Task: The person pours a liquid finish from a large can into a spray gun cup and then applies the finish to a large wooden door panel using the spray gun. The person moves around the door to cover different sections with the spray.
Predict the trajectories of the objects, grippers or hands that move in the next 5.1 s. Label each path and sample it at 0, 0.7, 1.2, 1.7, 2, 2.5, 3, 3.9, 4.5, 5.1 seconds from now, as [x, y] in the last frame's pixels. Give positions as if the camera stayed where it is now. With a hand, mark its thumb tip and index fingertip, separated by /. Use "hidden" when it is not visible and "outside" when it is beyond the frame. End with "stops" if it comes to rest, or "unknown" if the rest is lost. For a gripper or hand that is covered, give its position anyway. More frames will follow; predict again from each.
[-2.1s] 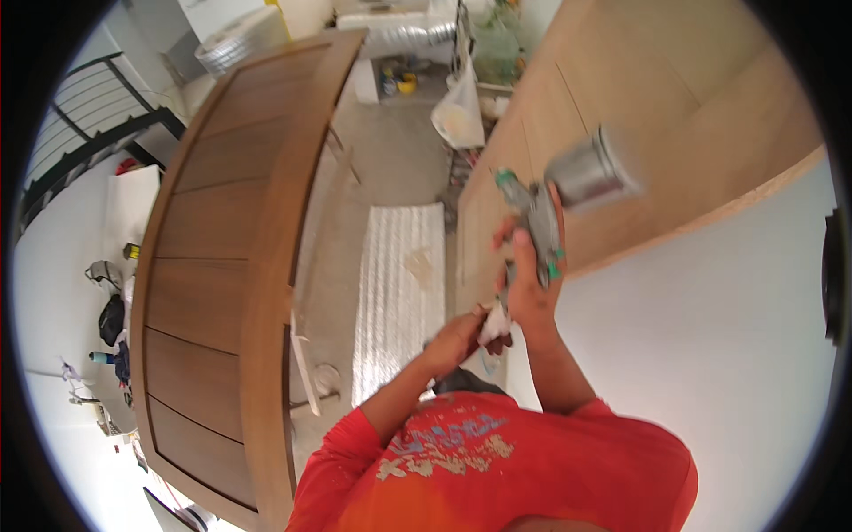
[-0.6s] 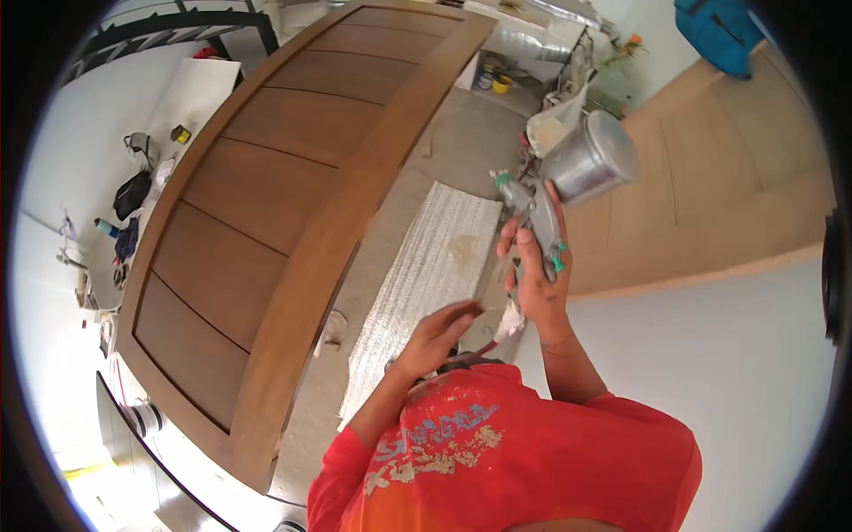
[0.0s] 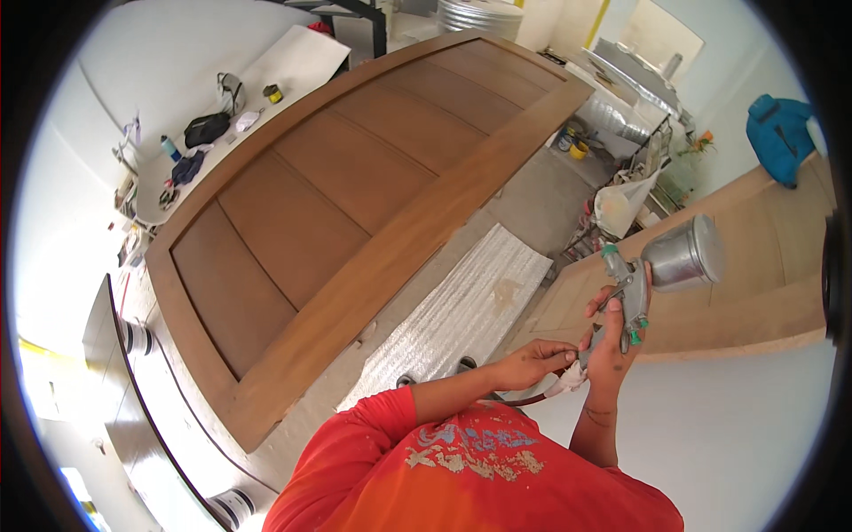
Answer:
silver spray gun with cup: [642, 282] [384, 365] [317, 387] [272, 298] [326, 235] [536, 169] [640, 89] [632, 82] [620, 77] [590, 50]
red air hose: [526, 400] [382, 409] [372, 420] [379, 413] [419, 383] [466, 376] [518, 294] [552, 256] [562, 232] [554, 200]
left hand: [571, 361]/[581, 367] [373, 424]/[368, 433] [388, 459]/[393, 468] [379, 450]/[383, 457] [378, 447]/[383, 455] [412, 399]/[399, 381] [458, 341]/[449, 347] [462, 298]/[459, 318] [474, 283]/[468, 305] [506, 271]/[506, 292]
right hand: [616, 301]/[640, 267] [403, 403]/[368, 372] [346, 422]/[306, 396] [285, 341]/[262, 289] [325, 277]/[310, 224] [512, 199]/[521, 155] [628, 99]/[633, 78] [622, 89]/[626, 79] [612, 83]/[615, 74] [586, 55]/[585, 47]

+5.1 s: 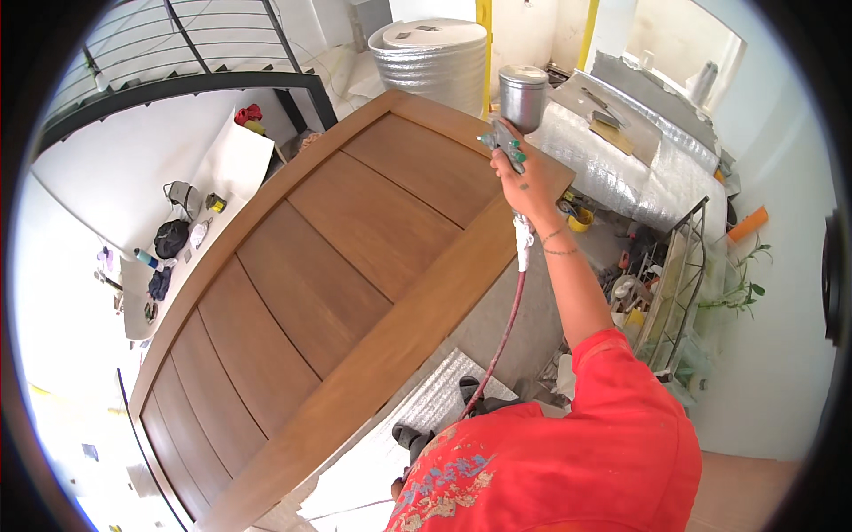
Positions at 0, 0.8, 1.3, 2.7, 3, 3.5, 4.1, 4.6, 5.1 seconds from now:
silver spray gun with cup: [511, 130] [498, 149] [595, 188] [491, 225] [566, 185] [545, 180] [335, 253] [196, 420] [155, 434]
red air hose: [499, 351] [513, 361] [535, 381] [522, 384] [529, 375] [516, 377] [481, 392] [436, 432] [407, 460]
left hand: [404, 464]/[405, 482] [407, 459]/[405, 474] [404, 453]/[404, 467] [404, 465]/[407, 478] [400, 459]/[401, 474] [397, 461]/[399, 475] [401, 495]/[407, 506] outside outside
right hand: [497, 153]/[501, 125] [497, 178]/[490, 145] [585, 210]/[589, 180] [498, 261]/[483, 221] [557, 213]/[556, 179] [533, 207]/[531, 175] [342, 285]/[322, 252] [212, 439]/[192, 418] [169, 452]/[153, 433]

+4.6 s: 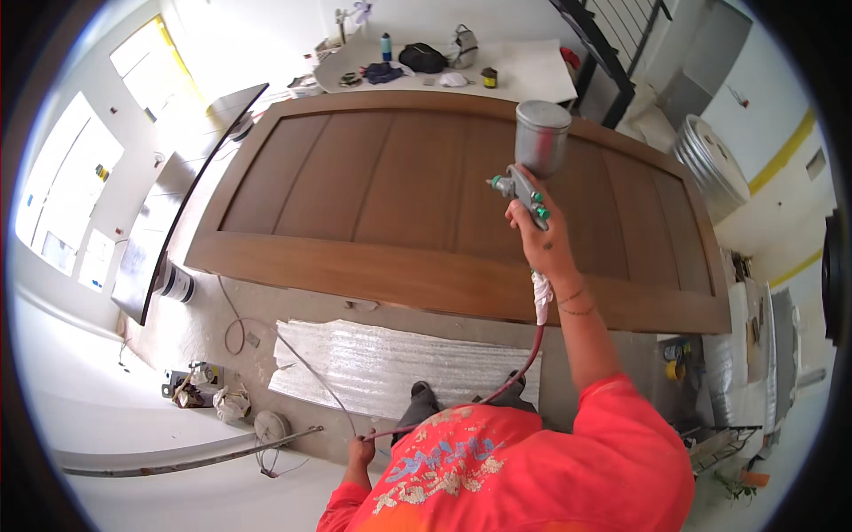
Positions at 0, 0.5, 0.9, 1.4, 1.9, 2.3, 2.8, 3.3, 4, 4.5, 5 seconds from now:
silver spray gun with cup: [528, 178] [438, 127] [577, 144] [712, 253] [699, 327] [556, 323] [302, 262] [189, 292] [339, 337] [518, 454] [538, 476]
red air hose: [506, 386] [466, 383] [482, 380] [510, 384] [493, 425] [431, 449] [393, 430] [380, 416] [395, 453] [394, 457] [406, 461]
left hand: [373, 430]/[367, 441] [351, 428]/[347, 439] [357, 401]/[351, 414] [379, 361]/[368, 370] [379, 342]/[365, 349] [322, 346]/[313, 351] [273, 381]/[271, 389] [272, 397]/[272, 404] [289, 365]/[285, 376] [303, 351]/[297, 361] [307, 367]/[301, 374]
right hand: [519, 204]/[519, 171] [426, 153]/[429, 124] [559, 159]/[569, 137] [694, 254]/[708, 242] [678, 334]/[697, 316] [527, 340]/[553, 307] [295, 291]/[301, 257] [199, 321]/[186, 292] [327, 373]/[336, 336] [484, 450]/[523, 439] [505, 469]/[547, 459]

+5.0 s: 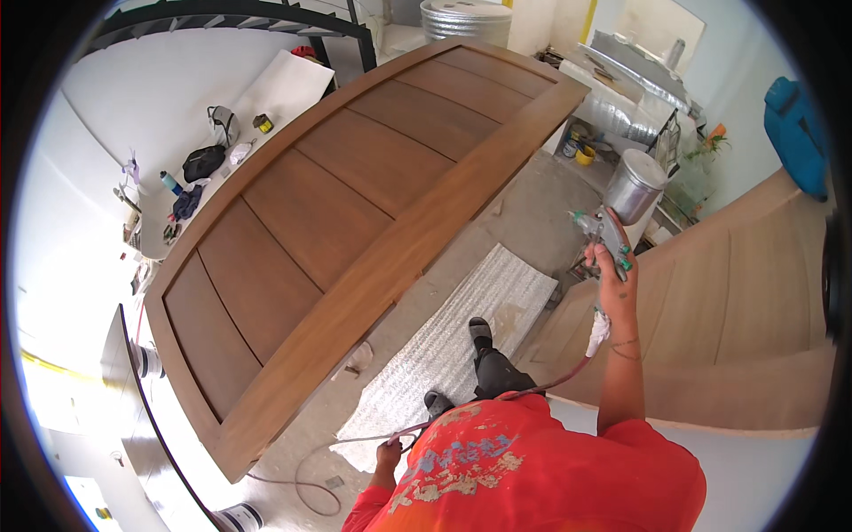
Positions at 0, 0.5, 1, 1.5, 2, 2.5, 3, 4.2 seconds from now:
silver spray gun with cup: [615, 223] [607, 168] [555, 174] [578, 119] [548, 93] [378, 134] [229, 304] [495, 112]
red air hose: [532, 391] [547, 359] [572, 319] [557, 314] [549, 294] [497, 307] [461, 326] [525, 338]
left hand: [398, 434]/[400, 445] [401, 389]/[398, 406] [426, 350]/[423, 369] [434, 353]/[431, 373] [425, 355]/[424, 374] [407, 404]/[413, 418] [401, 445]/[410, 455] [399, 396]/[399, 411]
right hand: [599, 245]/[604, 214] [599, 187]/[599, 165] [571, 195]/[551, 176] [578, 136]/[571, 119] [546, 110]/[540, 92] [389, 157]/[368, 137] [255, 325]/[228, 309] [490, 145]/[479, 107]

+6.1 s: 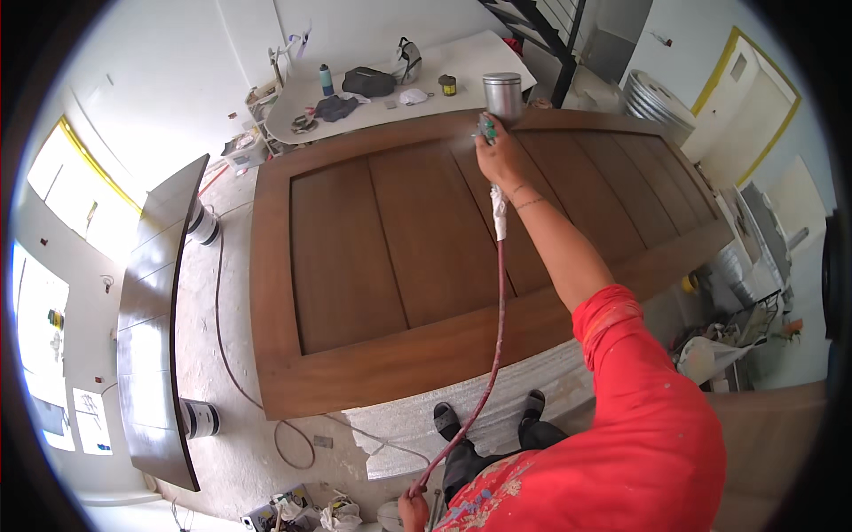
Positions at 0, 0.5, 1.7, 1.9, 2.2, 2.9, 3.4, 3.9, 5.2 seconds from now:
silver spray gun with cup: [493, 120] [440, 127] [604, 122] [629, 124] [609, 120] [556, 110] [646, 122] [685, 131] [638, 114]
red air hose: [493, 376] [479, 387] [589, 334] [604, 330] [598, 328] [591, 335] [644, 300] [674, 274] [597, 326]
left hand: [414, 486]/[423, 489] [408, 489]/[416, 497] [524, 437]/[521, 449] [540, 428]/[533, 441] [534, 435]/[530, 451] [554, 439]/[552, 454] [612, 383]/[606, 402] [646, 338]/[639, 356] [580, 429]/[569, 434]
right hand: [477, 136]/[483, 115] [426, 147]/[430, 122] [598, 133]/[596, 119] [621, 135]/[623, 120] [602, 133]/[602, 116] [554, 124]/[544, 111] [646, 133]/[640, 121] [681, 138]/[679, 129] [641, 126]/[631, 121]

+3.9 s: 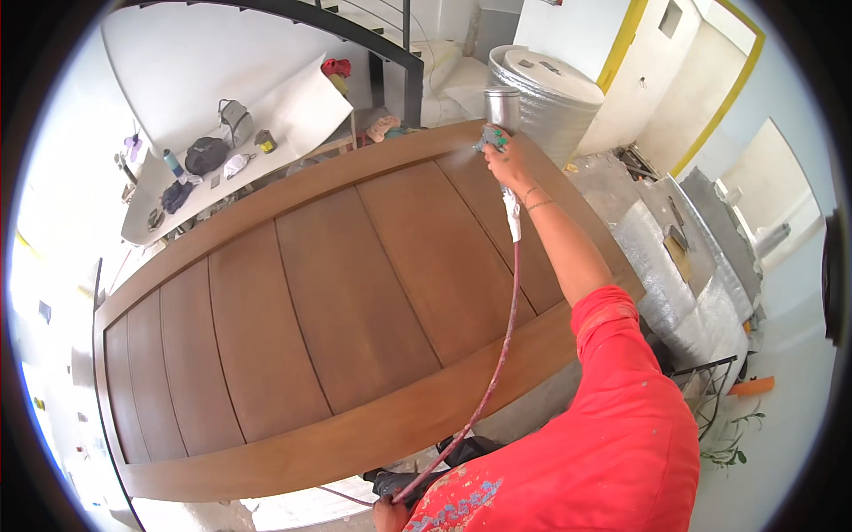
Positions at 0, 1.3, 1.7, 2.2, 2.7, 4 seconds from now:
silver spray gun with cup: [497, 129] [189, 246] [213, 381] [600, 490] [695, 482] [607, 255]
red air hose: [497, 376] [382, 441] outside outside outside [433, 426]
left hand: [398, 489]/[395, 503] outside outside/[300, 518] outside/[556, 487] [669, 497]/[697, 457] [597, 265]/[592, 266]
right hand: [485, 147]/[487, 128] [192, 272]/[192, 261] [229, 425]/[216, 368] outside/[609, 483] [617, 512]/[626, 470] [479, 527]/outside

